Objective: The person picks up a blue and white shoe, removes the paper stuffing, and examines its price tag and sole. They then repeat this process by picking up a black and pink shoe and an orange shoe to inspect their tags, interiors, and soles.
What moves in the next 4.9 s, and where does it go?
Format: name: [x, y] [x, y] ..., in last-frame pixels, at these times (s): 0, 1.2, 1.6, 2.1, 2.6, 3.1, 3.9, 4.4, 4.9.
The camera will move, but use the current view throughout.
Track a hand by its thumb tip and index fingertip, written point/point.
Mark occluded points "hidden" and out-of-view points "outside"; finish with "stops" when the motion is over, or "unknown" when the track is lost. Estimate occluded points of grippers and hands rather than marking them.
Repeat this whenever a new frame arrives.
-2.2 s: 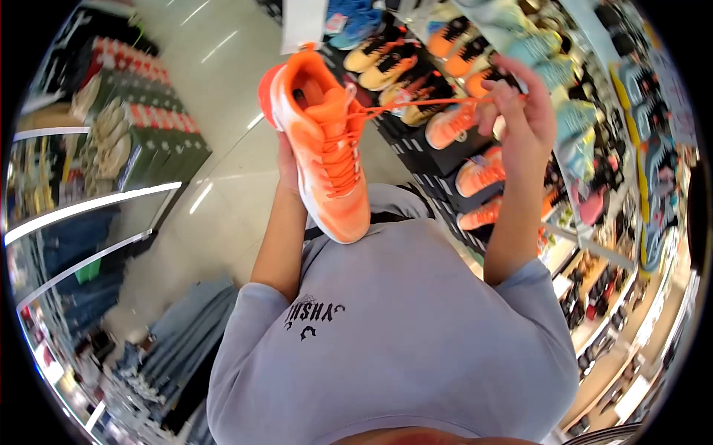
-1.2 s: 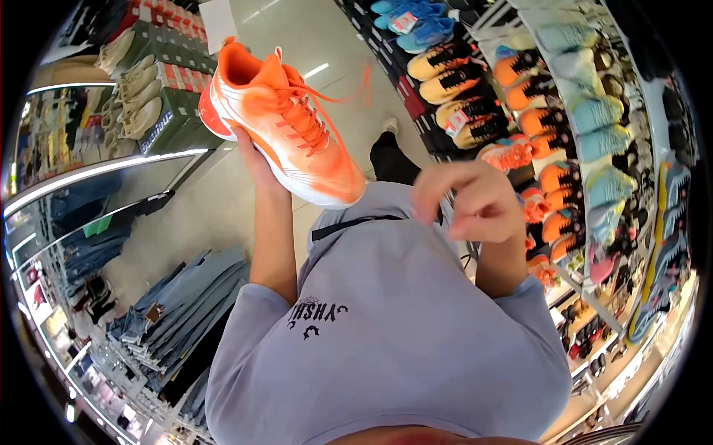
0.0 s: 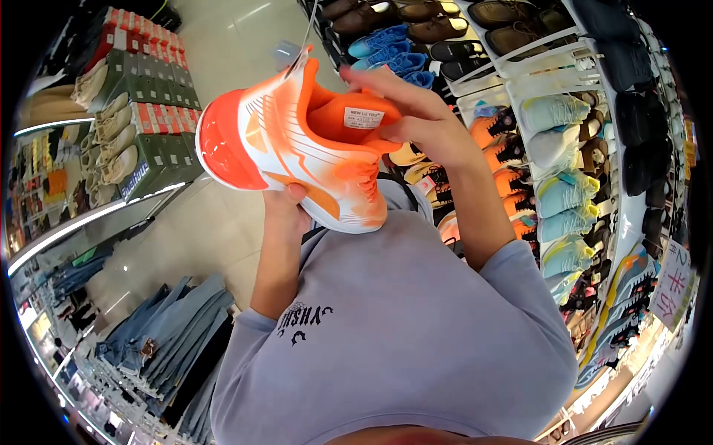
orange and white sneaker: [301, 150] [125, 94] [152, 44] outside outside outside outside hidden hidden
left hand: [296, 193]/[301, 138] [132, 115]/[138, 94] [158, 59]/[130, 51] outside outside outside outside unknown
right hand: [394, 139]/[339, 96] [151, 51]/[133, 54] outside outside outside unknown

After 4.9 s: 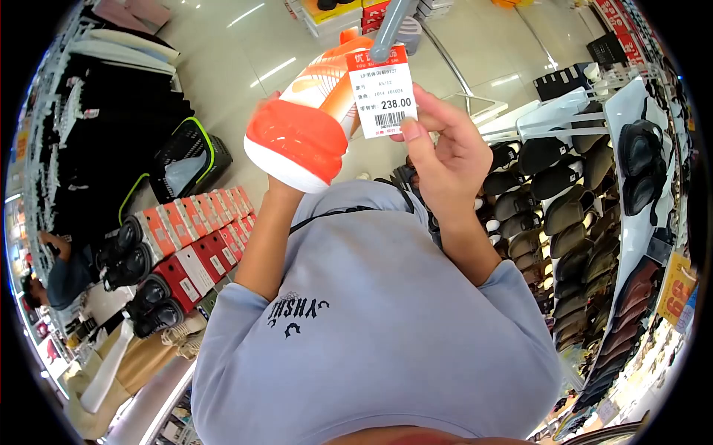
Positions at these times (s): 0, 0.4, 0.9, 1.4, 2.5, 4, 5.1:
orange and white sneaker: [304, 122] [376, 77] [395, 37] [375, 1] [373, 95] [328, 339] [395, 429]
left hand: [345, 137]/[292, 95] [401, 108]/[364, 47] [409, 69]/[394, 8] [382, 30]/outside [354, 144]/[388, 138] [300, 356]/[322, 363] [386, 433]/[399, 420]
right hand: [402, 127]/[413, 89] [470, 109]/[486, 86] [456, 64]/[479, 51] outside [351, 128]/[380, 143] [292, 386]/[305, 402] [351, 420]/[363, 435]

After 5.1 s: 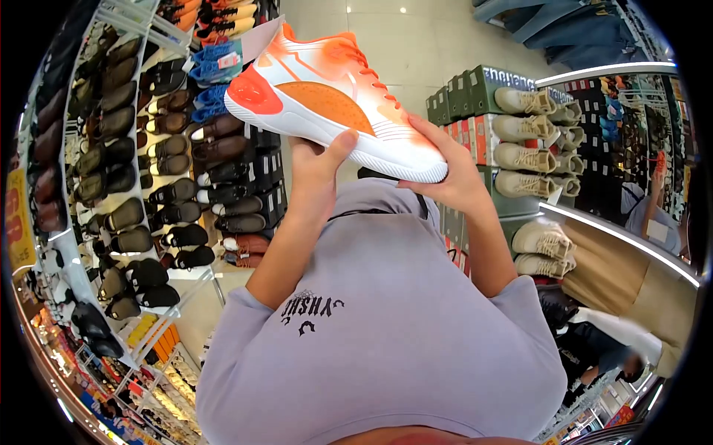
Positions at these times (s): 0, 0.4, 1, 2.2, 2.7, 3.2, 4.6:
orange and white sneaker: [332, 108] [364, 60] outside outside outside outside outside
left hand: [347, 129]/[326, 105] [311, 56]/[270, 59] outside outside outside outside outside
right hand: [401, 188]/[408, 118] [447, 86]/[434, 49] outside outside outside outside outside

